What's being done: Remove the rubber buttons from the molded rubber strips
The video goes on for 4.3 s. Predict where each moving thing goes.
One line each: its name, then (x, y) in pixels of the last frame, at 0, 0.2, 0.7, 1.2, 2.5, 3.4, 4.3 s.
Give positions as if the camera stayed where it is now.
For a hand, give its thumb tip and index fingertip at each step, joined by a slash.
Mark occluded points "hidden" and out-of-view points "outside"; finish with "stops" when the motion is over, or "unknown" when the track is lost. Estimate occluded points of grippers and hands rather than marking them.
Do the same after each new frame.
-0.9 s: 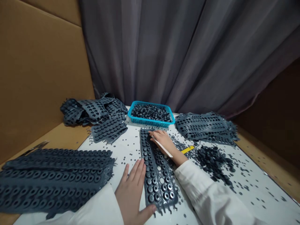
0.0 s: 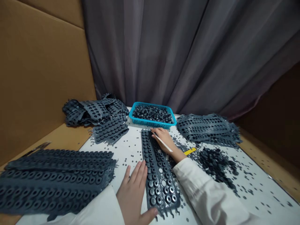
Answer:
thin white stick tool: (163, 142) (163, 141) (162, 140) (163, 142) (159, 137) (197, 216) outside
right hand: (152, 135)/(150, 133) (151, 137)/(149, 134) (150, 136)/(148, 134) (151, 138)/(148, 137) (150, 131)/(149, 130) (166, 211)/(163, 212) (161, 217)/(160, 217)

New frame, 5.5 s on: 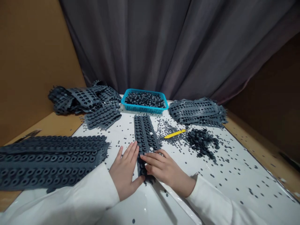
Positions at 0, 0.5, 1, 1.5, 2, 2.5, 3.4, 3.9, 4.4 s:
thin white stick tool: (172, 194) (177, 182) (176, 181) (174, 188) (170, 172) (164, 162) (167, 159) (167, 162) (165, 166)
right hand: (148, 170)/(146, 169) (150, 177)/(150, 173) (149, 167)/(148, 164) (148, 164)/(146, 163) (147, 163)/(146, 161) (142, 151)/(142, 149) (145, 156)/(144, 154) (144, 157)/(144, 156) (143, 155)/(145, 155)

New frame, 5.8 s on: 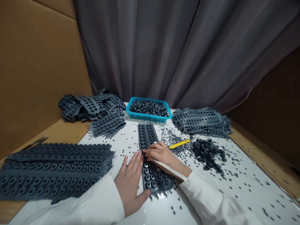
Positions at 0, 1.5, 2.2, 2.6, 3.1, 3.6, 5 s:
thin white stick tool: (169, 169) (168, 149) (165, 154) (169, 164) (167, 161) (164, 150) (161, 147)
right hand: (147, 158)/(146, 157) (156, 146)/(154, 145) (149, 155)/(147, 153) (148, 157)/(148, 155) (148, 147)/(148, 147) (149, 150)/(149, 150) (145, 142)/(144, 142)

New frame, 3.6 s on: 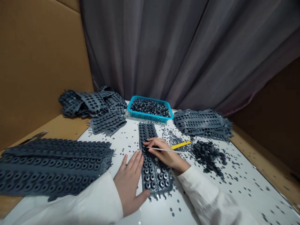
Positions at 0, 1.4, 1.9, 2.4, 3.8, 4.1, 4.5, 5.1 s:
thin white stick tool: (165, 150) (162, 147) (165, 143) (165, 143) (165, 141) (163, 144) (162, 146) (166, 138)
right hand: (149, 150)/(150, 149) (145, 141)/(145, 141) (148, 142)/(148, 143) (149, 143)/(149, 145) (147, 140)/(147, 140) (147, 141)/(146, 140) (146, 140)/(145, 139) (150, 134)/(150, 135)

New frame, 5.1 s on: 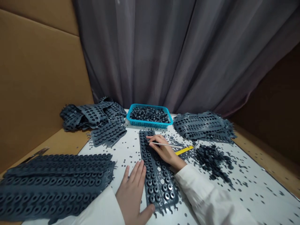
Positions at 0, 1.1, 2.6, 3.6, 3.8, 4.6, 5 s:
thin white stick tool: (166, 145) (156, 138) (156, 138) (157, 132) (154, 132) (155, 132) (170, 128)
right hand: (151, 143)/(150, 144) (147, 141)/(147, 142) (147, 133)/(146, 133) (148, 130)/(146, 129) (145, 132)/(144, 133) (147, 129)/(145, 129) (158, 127)/(158, 129)

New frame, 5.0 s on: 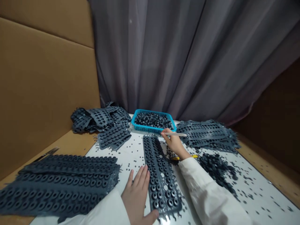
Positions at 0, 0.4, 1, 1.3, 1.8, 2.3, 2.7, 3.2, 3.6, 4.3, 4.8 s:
thin white stick tool: (175, 134) (209, 171) (219, 192) (195, 181) stops
yellow stick tool: (186, 157) (186, 157) (186, 157) (186, 157) (184, 156) (188, 170) (189, 171) (190, 179) (206, 197) (208, 207) (205, 211)
left hand: (157, 211)/(151, 173) (158, 206)/(159, 174) (171, 207)/(173, 195) (166, 210)/(171, 200) (168, 204)/(171, 198) (166, 206)/(167, 202) (169, 208)/(170, 203) (168, 209)/(169, 205) (168, 210)/(168, 204) (169, 209)/(169, 203) (170, 209)/(172, 205)
right hand: (162, 133)/(162, 135) (184, 161)/(184, 164) (186, 167)/(184, 166) (186, 164)/(181, 161) (190, 154)/(189, 154) (187, 166)/(193, 167) (189, 171)/(187, 168) (180, 181)/(182, 181) (185, 188)/(185, 193) (188, 210)/(188, 212) (186, 209)/(192, 221)

